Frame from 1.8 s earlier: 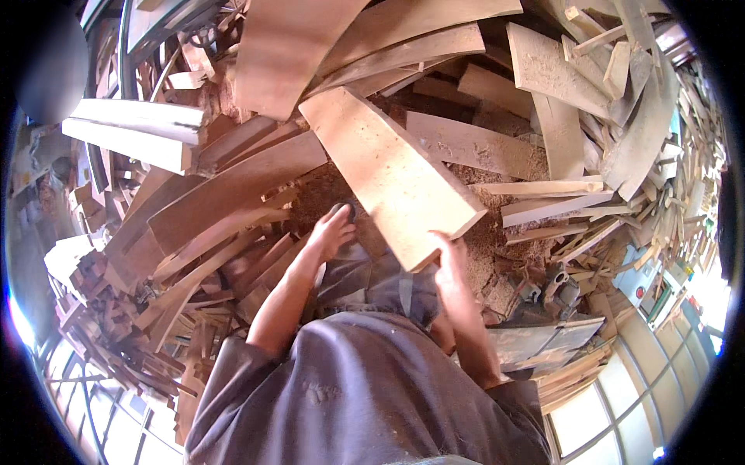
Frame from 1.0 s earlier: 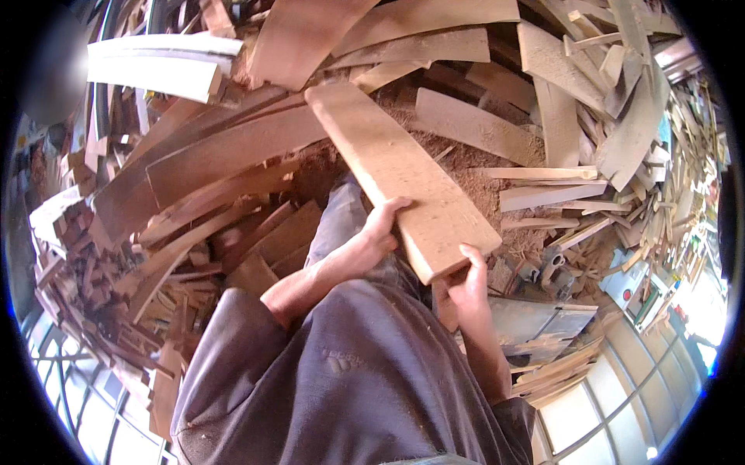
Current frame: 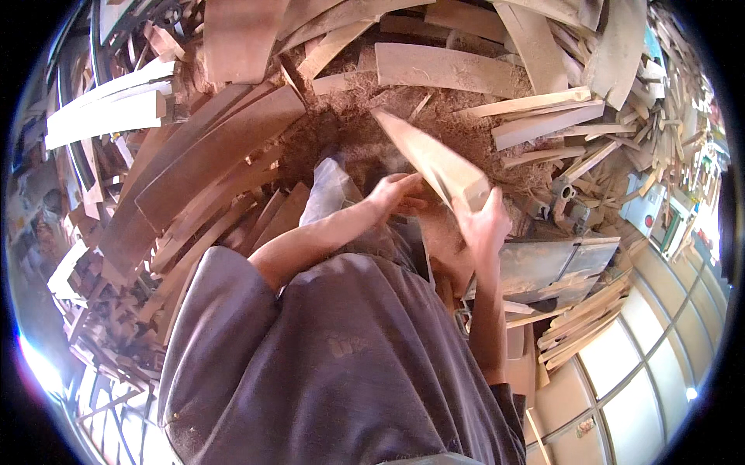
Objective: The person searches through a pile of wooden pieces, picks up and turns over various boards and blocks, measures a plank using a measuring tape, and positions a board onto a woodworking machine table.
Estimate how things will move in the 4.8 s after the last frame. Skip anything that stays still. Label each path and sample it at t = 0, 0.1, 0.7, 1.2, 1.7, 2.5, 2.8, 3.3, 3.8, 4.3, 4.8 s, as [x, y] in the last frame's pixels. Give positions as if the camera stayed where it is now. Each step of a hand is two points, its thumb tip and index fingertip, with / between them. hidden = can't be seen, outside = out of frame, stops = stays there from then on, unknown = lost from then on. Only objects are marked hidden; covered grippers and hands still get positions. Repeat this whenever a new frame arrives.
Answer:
thick light wooden board: [435, 163] [444, 161] [470, 166] [475, 177] [452, 161] [340, 135] [343, 135] [419, 179] [422, 206] [412, 198] [412, 198]
yellow tape measure: hidden hidden hidden hidden hidden hidden hidden hidden [450, 341] [444, 279] [482, 338]
left hand: [415, 171]/[418, 178] [379, 168]/[380, 170] [279, 224]/[279, 228] [266, 195]/[265, 200] [360, 150]/[360, 142] [310, 139]/[296, 114] [318, 146]/[305, 117] [408, 204]/[432, 176] [421, 275]/[438, 244] [440, 246]/[439, 258] [366, 101]/[367, 102]
right hand: [458, 198]/[486, 192] [473, 176]/[502, 173] [530, 173]/[546, 172] [541, 183]/[534, 179] [486, 159]/[479, 147] [397, 273]/[392, 266] [389, 241]/[387, 234] [393, 253]/[395, 242] [455, 347]/[456, 332] [436, 293]/[452, 260] [466, 357]/[477, 323]

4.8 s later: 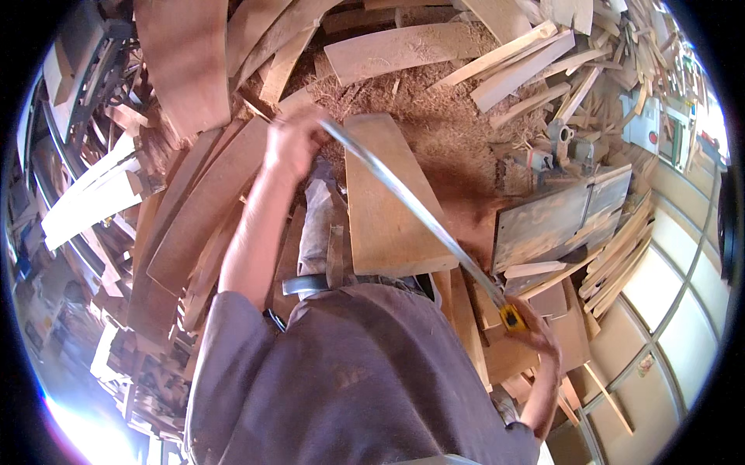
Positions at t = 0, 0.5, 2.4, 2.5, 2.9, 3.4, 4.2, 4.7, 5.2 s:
thick light wooden board: [393, 200] [395, 198] [396, 206] [396, 206] [404, 198] [390, 174] [423, 177] [379, 166] [359, 134]
yellow tape measure: [512, 317] [516, 281] [485, 281] [485, 281] [505, 271] [453, 296] [436, 284] [431, 280] [436, 284]
left hand: [318, 114]/[319, 114] [356, 176]/[348, 173] [360, 195]/[356, 188] [360, 194]/[356, 187] [380, 203]/[371, 178] [423, 236]/[440, 196] [422, 199]/[443, 164] [383, 196]/[384, 148] [350, 148]/[330, 107]
right hand: [505, 337]/[507, 298] [508, 263]/[509, 262] [474, 268]/[482, 277] [474, 268]/[482, 276] [509, 251]/[497, 259] [464, 284]/[451, 282] [441, 271]/[432, 270] [428, 279]/[422, 274] [432, 281]/[431, 258]

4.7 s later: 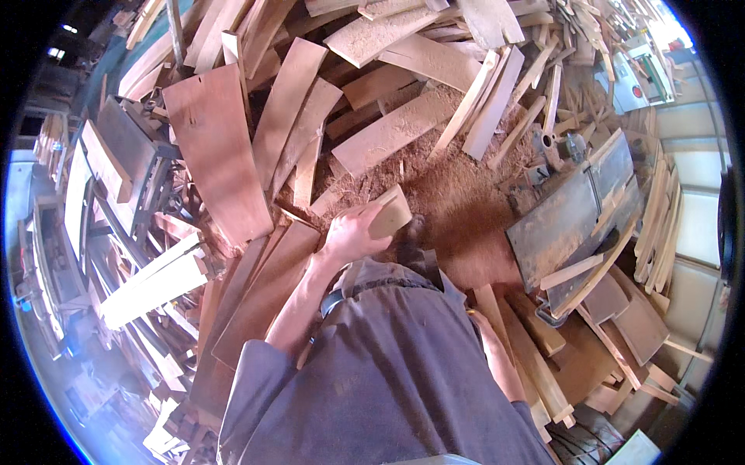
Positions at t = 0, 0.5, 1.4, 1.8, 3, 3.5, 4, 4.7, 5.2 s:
thick light wooden board: [382, 216] [363, 199] [376, 196] [380, 193] [391, 205] [404, 205] [419, 206] stops
yellow tape measure: [470, 314] [467, 308] [457, 298] [461, 298] hidden hidden hidden hidden hidden
short narrow wooden stick: [572, 271] [572, 271] [572, 271] [572, 271] [572, 271] [572, 271] [579, 274] [573, 296] [571, 295]
left hand: [389, 236]/[380, 202] [358, 208]/[338, 185] [376, 192]/[353, 163] [397, 198]/[374, 171] [404, 221]/[383, 190] [414, 196]/[403, 167] [410, 192]/[403, 166] [408, 185]/[400, 161] [438, 208]/[429, 183]
right hand: [467, 313]/[461, 311] [461, 305]/[458, 289] [454, 295]/[451, 279] [457, 299]/[456, 285] [448, 286]/[449, 279] [496, 295]/[499, 289] [535, 279]/[531, 295] [533, 317]/[532, 325] [505, 274]/[506, 271]

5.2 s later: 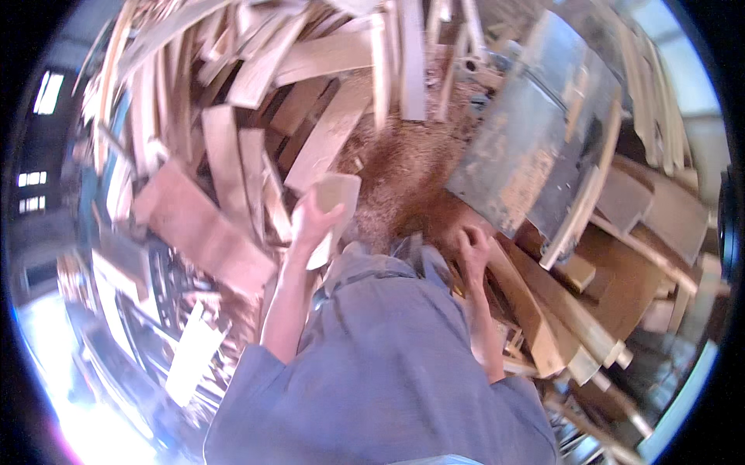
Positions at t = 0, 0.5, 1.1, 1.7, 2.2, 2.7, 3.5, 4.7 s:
left hand: [343, 204]/[329, 184] [379, 216]/[359, 188] [377, 202]/[359, 184] [367, 202]/[350, 182] [372, 203]/[353, 183] [368, 202]/[351, 181] [358, 199]/[340, 181] [323, 233]/[324, 239]
right hand: [465, 231]/[469, 226] [374, 216]/[378, 207] [367, 226]/[380, 209] [362, 222]/[371, 206] [366, 226]/[373, 210] [361, 222]/[373, 206] [351, 218]/[359, 204] [351, 196]/[375, 186]

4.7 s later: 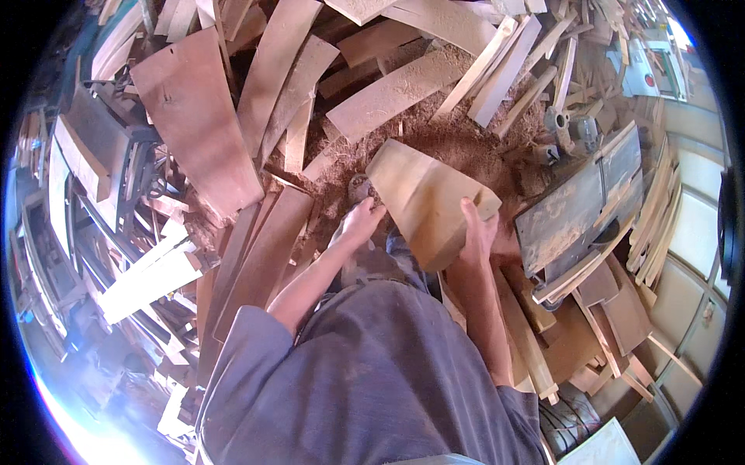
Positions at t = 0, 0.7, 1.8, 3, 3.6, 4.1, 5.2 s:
thick light wooden board: [431, 203] [430, 204] [420, 190] [398, 201] [429, 173] [452, 149] [447, 160]
left hand: [384, 205]/[374, 208] [377, 193]/[366, 191] [437, 234]/[441, 200] [396, 249]/[386, 214] [429, 212]/[424, 183] [443, 188]/[438, 160] [328, 230]/[321, 223]
right hand: [465, 200]/[477, 196] [472, 207]/[486, 204] [459, 185]/[472, 179] [427, 203]/[442, 185] [467, 175]/[466, 167] [481, 151]/[476, 144] [489, 144]/[511, 139]

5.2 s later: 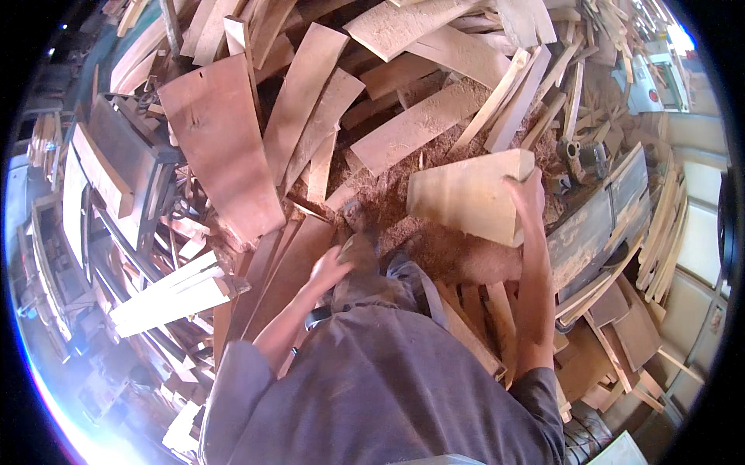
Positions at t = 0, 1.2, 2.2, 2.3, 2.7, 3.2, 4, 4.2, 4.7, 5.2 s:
thick light wooden board: [471, 195] [467, 179] [461, 144] [457, 137] [447, 140] [431, 144] stops
long weathered plank with a rough patch: outside outside outside outside outside outside outside outside [375, 64] [455, 89]
left hand: [359, 260]/[352, 253] [327, 186]/[319, 183] [359, 87]/[346, 84] [356, 78]/[345, 76] outside outside outside [284, 13]/[286, 22] [255, 93]/[264, 85] [363, 58]/[370, 47]
right hand: [512, 182]/[532, 177] [506, 158]/[516, 138] [481, 93]/[491, 66] [467, 76]/[473, 49] [434, 58]/[430, 40] [451, 132]/[453, 124] [450, 134]/[454, 128] [441, 158]/[445, 153] [556, 143]/[546, 134] [587, 217]/[571, 197]

